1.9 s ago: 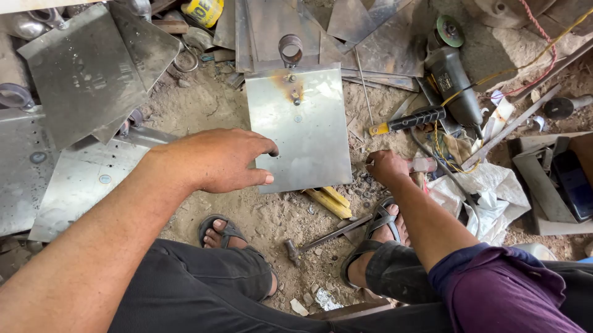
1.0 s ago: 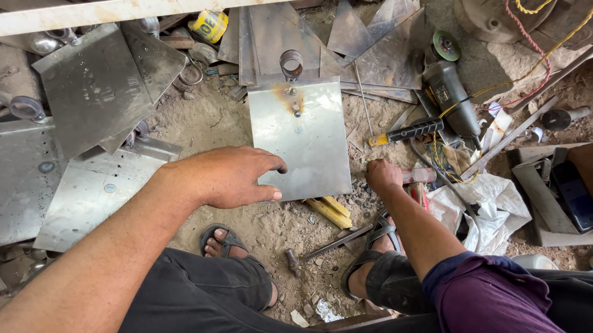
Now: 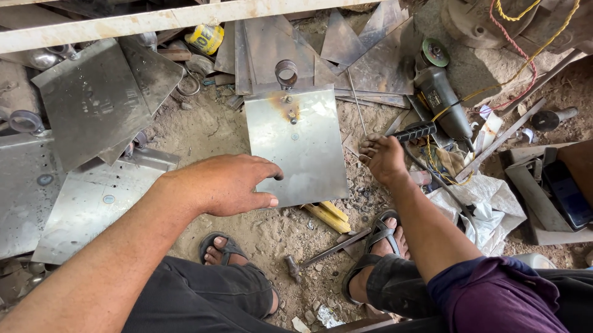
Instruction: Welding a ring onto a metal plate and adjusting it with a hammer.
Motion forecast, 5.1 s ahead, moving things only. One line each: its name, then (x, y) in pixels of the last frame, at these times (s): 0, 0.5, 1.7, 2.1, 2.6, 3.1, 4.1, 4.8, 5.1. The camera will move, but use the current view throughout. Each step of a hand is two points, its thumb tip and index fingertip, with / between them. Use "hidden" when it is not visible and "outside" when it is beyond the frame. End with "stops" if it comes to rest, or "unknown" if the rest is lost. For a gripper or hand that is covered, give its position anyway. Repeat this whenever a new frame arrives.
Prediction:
left hand: (274, 204)/(276, 174) (275, 202)/(277, 173) (274, 204)/(278, 175) (275, 204)/(278, 176) (272, 126)/(261, 116) (267, 136)/(258, 122) (266, 121)/(254, 117) (268, 117)/(252, 121) (264, 117)/(251, 127)
right hand: (380, 140)/(371, 137) (363, 134)/(355, 128) (367, 143)/(361, 141) (368, 134)/(361, 134) (309, 87)/(294, 92) (289, 85)/(255, 99) (293, 83)/(257, 95) (276, 108)/(272, 107) (274, 112)/(268, 108)

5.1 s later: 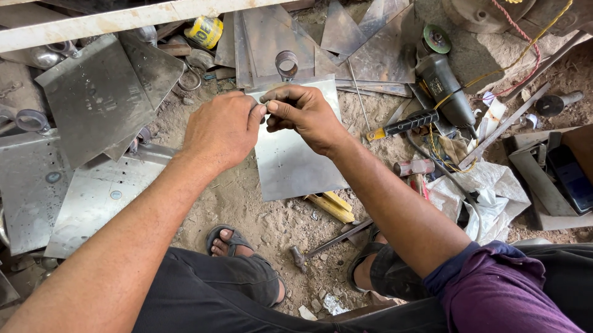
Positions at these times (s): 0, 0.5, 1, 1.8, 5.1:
left hand: (262, 109)/(249, 120) (250, 128)/(239, 115) (244, 150)/(226, 126) (255, 150)/(242, 121) unknown
right hand: (272, 103)/(266, 100) (306, 124)/(308, 120) (309, 117)/(312, 116) (359, 95)/(372, 102) unknown

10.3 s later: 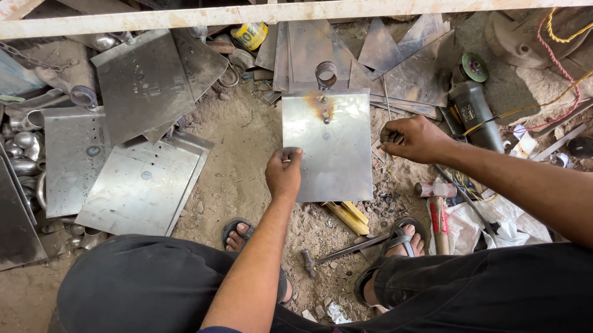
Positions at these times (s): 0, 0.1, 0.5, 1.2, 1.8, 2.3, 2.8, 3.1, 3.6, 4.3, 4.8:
steel plate with attached ring and scorch mark: (327, 145) (327, 145) (327, 145) (325, 148) (324, 146) (323, 149) (293, 145) (276, 154) (294, 158) (312, 162) (312, 170)
left hand: (296, 151)/(295, 151) (298, 148)/(293, 160) (282, 143)/(290, 172) (284, 141)/(290, 170) (291, 136)/(280, 141) (291, 137)/(288, 159) (292, 158)/(306, 165) (284, 157)/(307, 164) (287, 157)/(317, 163) (297, 150)/(312, 160) (290, 159)/(297, 169)
right hand: (385, 148)/(387, 142) (386, 148)/(388, 142) (386, 149)/(388, 142) (385, 151)/(386, 145) (385, 129)/(387, 130) (374, 124)/(373, 125) (340, 110)/(342, 108) (324, 123)/(326, 119) (315, 109)/(315, 108) (323, 123)/(318, 119) (356, 115)/(317, 136)

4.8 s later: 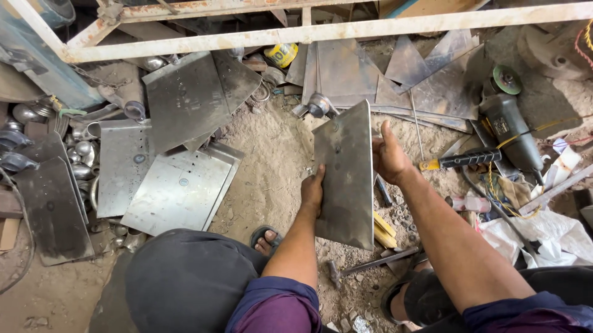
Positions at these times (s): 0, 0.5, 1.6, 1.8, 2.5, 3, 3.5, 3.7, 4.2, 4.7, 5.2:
steel plate with attached ring and scorch mark: (345, 174) (356, 185) (358, 185) (357, 181) (346, 173) (353, 176) (352, 176) (353, 177) (356, 177) stops
small hammer with dark metal handle: (371, 264) (371, 264) (371, 264) (371, 264) (371, 264) (362, 260) (356, 261) (359, 264) (398, 244) (385, 143) (385, 133)
left hand: (322, 164)/(327, 175) (317, 167)/(321, 179) (317, 162)/(320, 176) (314, 158)/(312, 170) (310, 153)/(311, 166) (314, 152)/(312, 165) (313, 151)/(314, 166) (315, 151)/(315, 166) (316, 152)/(314, 167) (320, 154)/(320, 172) (321, 153)/(320, 169)
right hand: (388, 122)/(349, 143) (410, 135)/(371, 142) (446, 142)/(405, 144) (476, 152)/(435, 152) (459, 181)/(454, 181) (375, 257)/(375, 244) (369, 263)/(363, 253) (371, 276)/(371, 264) (426, 250)/(433, 237) (407, 162)/(409, 177) (408, 154)/(407, 177)

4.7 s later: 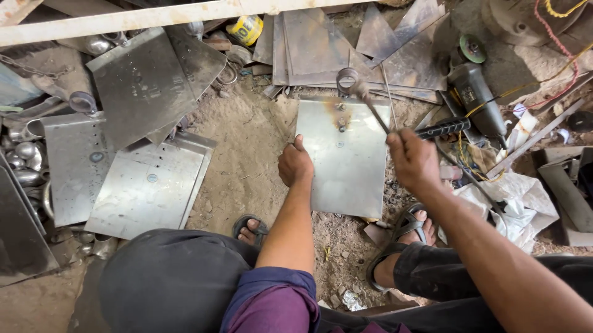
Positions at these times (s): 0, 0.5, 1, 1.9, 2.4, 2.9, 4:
small hammer with dark metal handle: (378, 118) (376, 108) (375, 104) (365, 115) (368, 120) (371, 134) (384, 108)
left hand: (299, 135)/(300, 154) (300, 134)/(300, 151) (301, 133)/(301, 149) (304, 135)/(304, 151) (304, 136)/(304, 151) (306, 136)/(302, 150) (316, 146)/(314, 158)
right hand: (391, 137)/(393, 152) (391, 129)/(390, 153) (387, 130)/(388, 153) (374, 136)/(380, 160) (378, 140)/(383, 159) (379, 146)/(384, 171) (394, 133)/(397, 159)

